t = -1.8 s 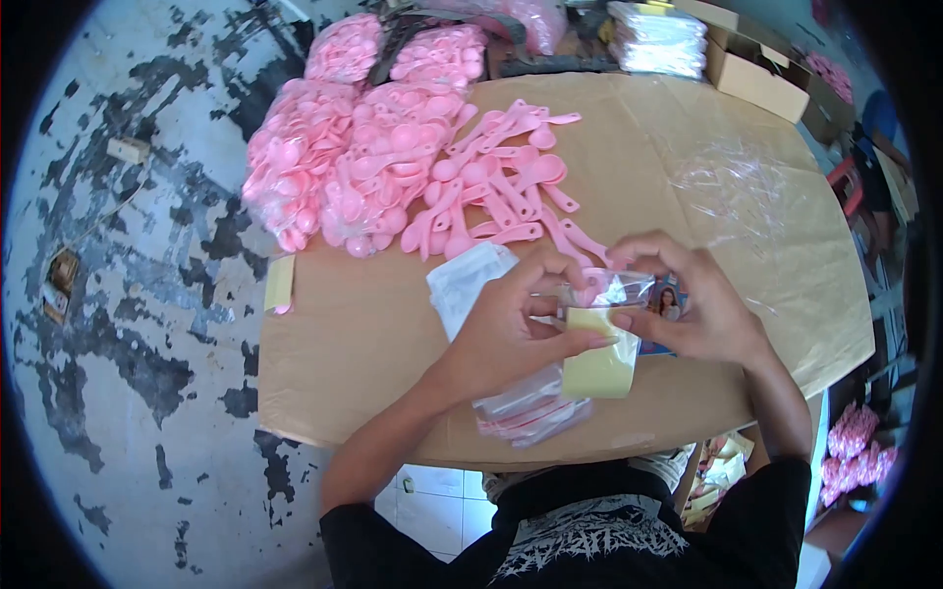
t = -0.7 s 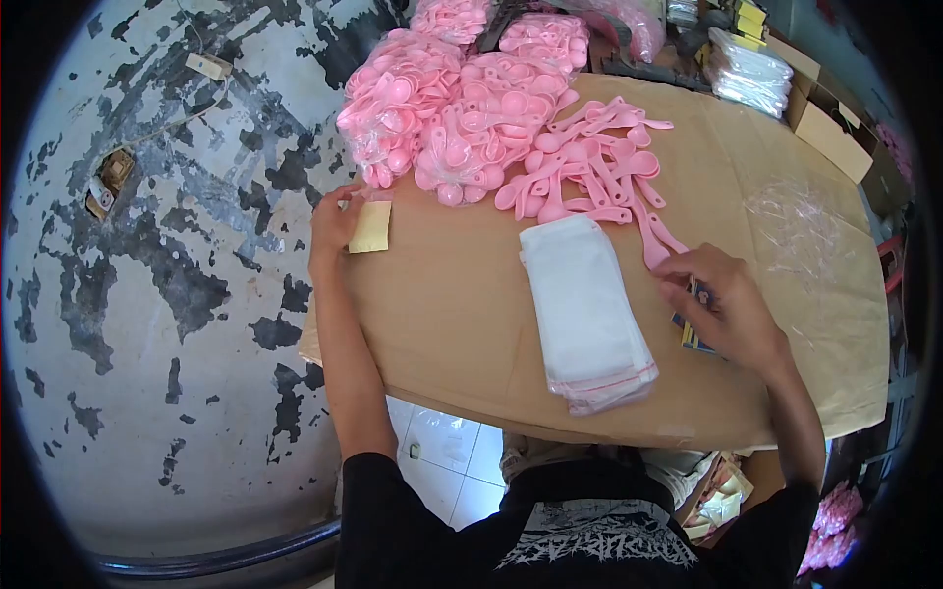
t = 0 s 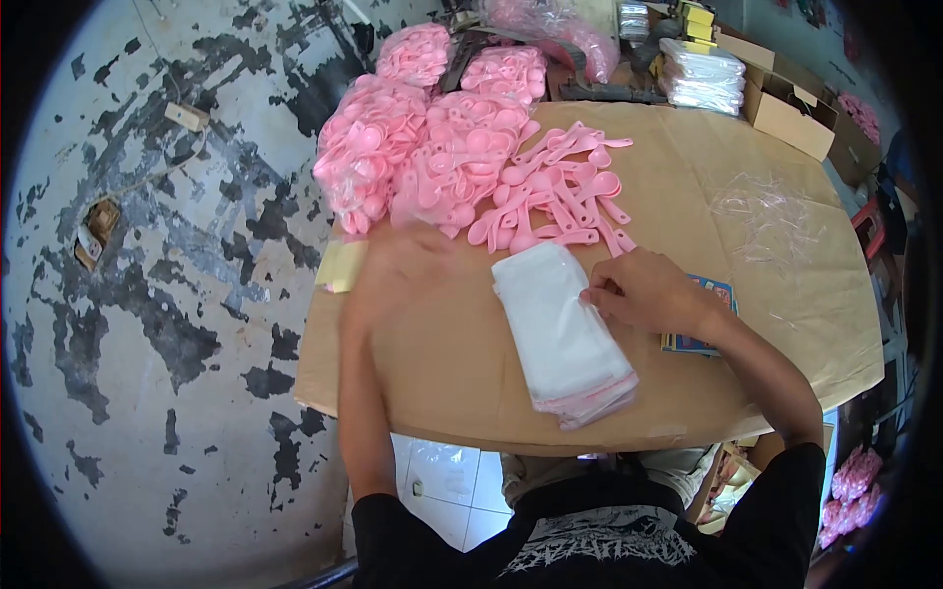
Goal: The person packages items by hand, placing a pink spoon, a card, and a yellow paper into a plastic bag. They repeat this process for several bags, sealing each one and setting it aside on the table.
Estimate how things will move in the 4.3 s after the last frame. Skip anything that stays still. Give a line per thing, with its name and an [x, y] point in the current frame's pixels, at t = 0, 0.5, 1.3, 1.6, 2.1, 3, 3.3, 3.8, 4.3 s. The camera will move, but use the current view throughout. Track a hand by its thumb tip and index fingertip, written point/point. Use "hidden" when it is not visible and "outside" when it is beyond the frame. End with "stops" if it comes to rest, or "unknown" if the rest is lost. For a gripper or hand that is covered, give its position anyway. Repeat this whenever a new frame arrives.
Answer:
clear plastic bag: [560, 327] [614, 246] [537, 226] [522, 231] [525, 237] [621, 272] [624, 274] [565, 246] [539, 218]
blue picture card with yellow back: [701, 317] [701, 317] [696, 279] [667, 248] [638, 258] [616, 274] [616, 272] [529, 237] [496, 213]
left hand: [451, 272]/[452, 246] [536, 351]/[551, 325] [585, 229]/[597, 225] [582, 229]/[581, 221] [587, 228]/[589, 215] [591, 234]/[620, 205] [630, 258]/[637, 215] [590, 256]/[571, 194] [536, 216]/[527, 184]
right hand: [592, 299]/[606, 301] [633, 236]/[633, 239] [716, 282]/[718, 277] [678, 257]/[671, 253] [646, 272]/[641, 260] [639, 288]/[624, 277] [646, 279]/[633, 257] [684, 223]/[658, 252] [637, 241]/[645, 244]

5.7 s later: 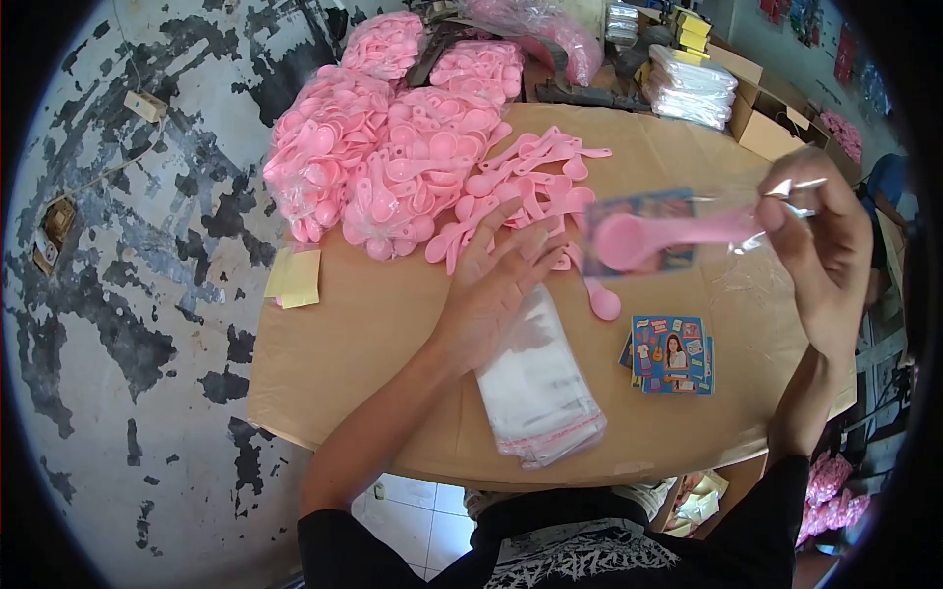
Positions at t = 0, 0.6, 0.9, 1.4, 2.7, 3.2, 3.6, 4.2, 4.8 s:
clear plastic bag: [685, 228] [605, 360] [616, 369] [613, 381] [607, 391] [617, 357] [607, 341] [615, 362] [634, 363]
blue picture card with yellow back: [641, 233] [613, 393] [617, 402] [614, 411] [606, 420] [625, 397] [612, 371] [615, 392] [635, 378]
pink plastic spoon: [675, 234] [615, 347] [622, 350] [618, 357] [613, 367] [616, 350] [599, 319] [614, 335] [627, 326]
thin clear adhesive backing strip: hidden hidden hidden hidden [593, 295] [730, 228] hidden hidden hidden
left hand: [526, 240]/[525, 202] [642, 394]/[653, 343] [591, 305]/[605, 280] [589, 314]/[600, 284] [592, 334]/[607, 307] [592, 315]/[604, 283] [569, 278]/[586, 268] [590, 301]/[611, 290] [612, 319]/[627, 294]
right hand: [748, 203]/[749, 200] [665, 253]/[655, 194] [645, 276]/[630, 251] [623, 294]/[624, 274] [614, 308]/[611, 291] [720, 193]/[716, 200] [772, 166]/[764, 153] [634, 328]/[623, 312] [655, 313]/[636, 291]

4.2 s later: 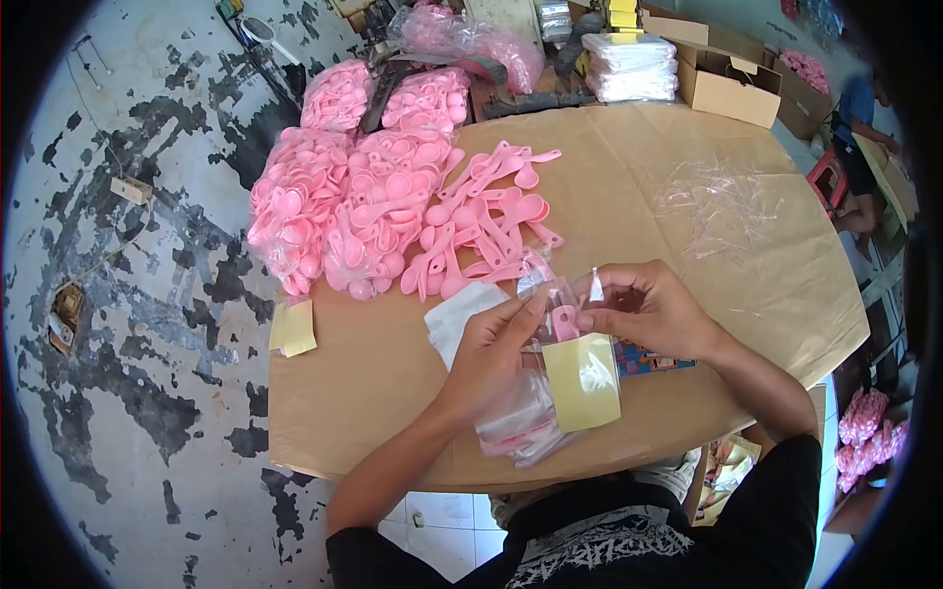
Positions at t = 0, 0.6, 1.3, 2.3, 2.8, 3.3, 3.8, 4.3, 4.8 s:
clear plastic bag: [576, 353] [593, 351] [592, 361] [263, 289] [305, 323] stops
blue picture card with yellow back: [582, 381] [597, 366] [595, 371] [266, 298] [306, 327] [317, 323] [309, 325] stops
pink plastic spoon: [566, 328] [575, 318] [586, 321] [245, 248] hidden hidden hidden hidden hidden
clear plastic bag: hidden hidden hidden [498, 370] [498, 370] [498, 370] [501, 337] [510, 265] [528, 327]
blue picture card with yellow back: [650, 353] [650, 353] [650, 353] [650, 353] [650, 353] [650, 353] [650, 353] [650, 353] [644, 325]
left hand: [534, 301]/[560, 286] [554, 314]/[570, 288] [545, 330]/[568, 313] [240, 276]/[232, 250] [300, 312]/[277, 288] [318, 312]/[276, 299] [479, 389]/[491, 373] [554, 328]/[560, 311] [519, 301]/[543, 310]
right hand: [582, 318]/[571, 305] [601, 299]/[578, 283] [631, 307]/[621, 322] [636, 284]/[620, 264] [621, 286]/[605, 279] [512, 365]/[534, 334] [537, 331]/[543, 328] [575, 294]/[566, 285] [648, 328]/[633, 287]

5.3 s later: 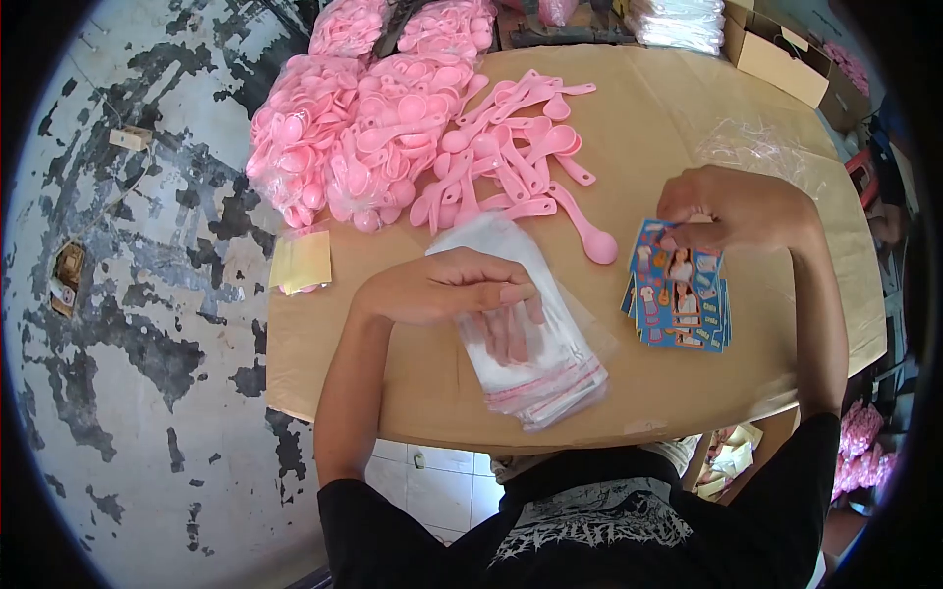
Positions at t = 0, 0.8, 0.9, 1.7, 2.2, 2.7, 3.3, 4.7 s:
clear plastic bag: [533, 309] [418, 194] [411, 192] [511, 230] [528, 229] [462, 227] [447, 200] [679, 200]
blue picture card with yellow back: [676, 269] [589, 189] [582, 195] [567, 229] [552, 232] [431, 229] [412, 202] hidden
pink plastic spoon: [584, 225] [584, 225] [584, 225] hidden hidden hidden [592, 218] [669, 199]
left hand: [522, 295]/[532, 322] [429, 175]/[459, 164] [435, 178]/[467, 170] [489, 209]/[516, 196] [474, 218]/[488, 172] [467, 236]/[442, 187] [454, 194]/[432, 149] [564, 263]/[529, 152]
right hand: [667, 243]/[667, 233] [596, 183]/[584, 188] [588, 188]/[580, 201] [573, 229]/[566, 230] [561, 242]/[542, 223] [587, 242]/[570, 232] [607, 207]/[589, 192] [707, 166]/[709, 180]

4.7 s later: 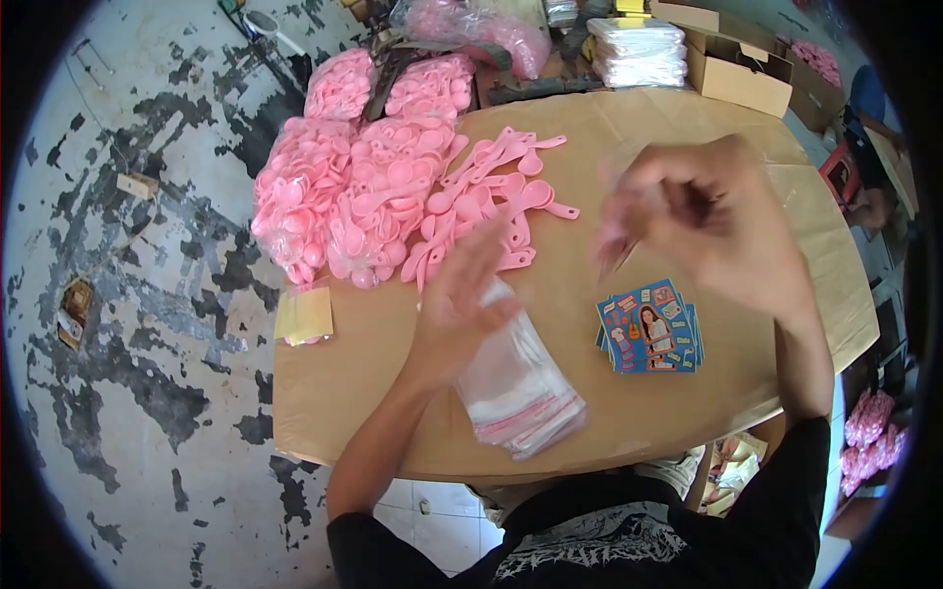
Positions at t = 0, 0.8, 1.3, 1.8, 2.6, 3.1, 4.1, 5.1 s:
clear plastic bag: [619, 243] [585, 366] [583, 371] [589, 345] [576, 323] [569, 324] stops
blue picture card with yellow back: hidden [588, 396] [585, 395] [599, 377] [586, 357] [576, 352] [565, 332] [565, 331]
pink plastic spoon: [611, 243] [596, 345] [594, 339] [592, 333] [579, 306] [565, 298] [553, 277] [561, 280]
thin clear adhesive backing strip: hidden hidden [552, 294] [649, 200] [670, 160] hidden hidden hidden
left hand: [527, 308]/[497, 214] [563, 308]/[586, 287] [549, 308]/[574, 299] [547, 296]/[573, 271] [543, 287]/[570, 281] [525, 276]/[552, 268] [522, 272]/[544, 253] [506, 310]/[535, 295]
right hand: [635, 212]/[638, 224] [585, 283]/[570, 243] [577, 296]/[570, 276] [648, 154]/[638, 149] [669, 136]/[662, 127] [693, 103]/[672, 84] [568, 287]/[559, 269] [614, 276]/[590, 287]

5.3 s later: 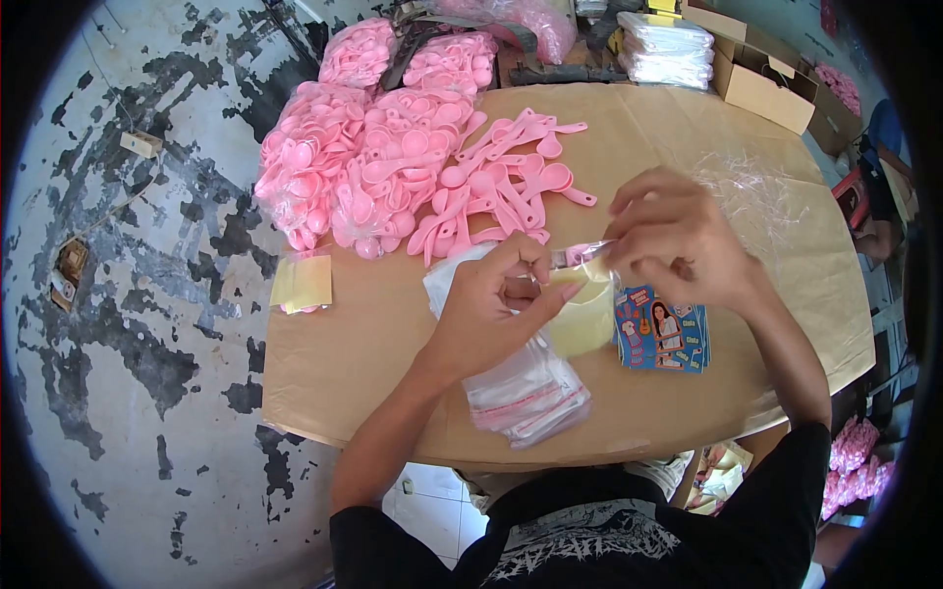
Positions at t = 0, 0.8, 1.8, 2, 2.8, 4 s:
clear plastic bag: [581, 300] [308, 273] [326, 283] stops
blue picture card with yellow back: [581, 312] [308, 271] [327, 281] stops
pink plastic spoon: [581, 256] [307, 300] [327, 307] stops
clear plastic bag: hidden [498, 342] [498, 342] [499, 315] [469, 221] [504, 288]
blue picture card with yellow back: [660, 327] [660, 327] [660, 327] [660, 327] [660, 327] [593, 293]
left hand: [560, 293]/[544, 278] [299, 251]/[285, 233] [330, 267]/[315, 236] [455, 369]/[467, 341] [476, 204]/[534, 204] [545, 256]/[549, 232]
right hand: [647, 240]/[620, 250] [635, 257]/[621, 241] [523, 340]/[522, 281] [532, 320]/[537, 300] [644, 312]/[637, 271] [602, 308]/[592, 295]

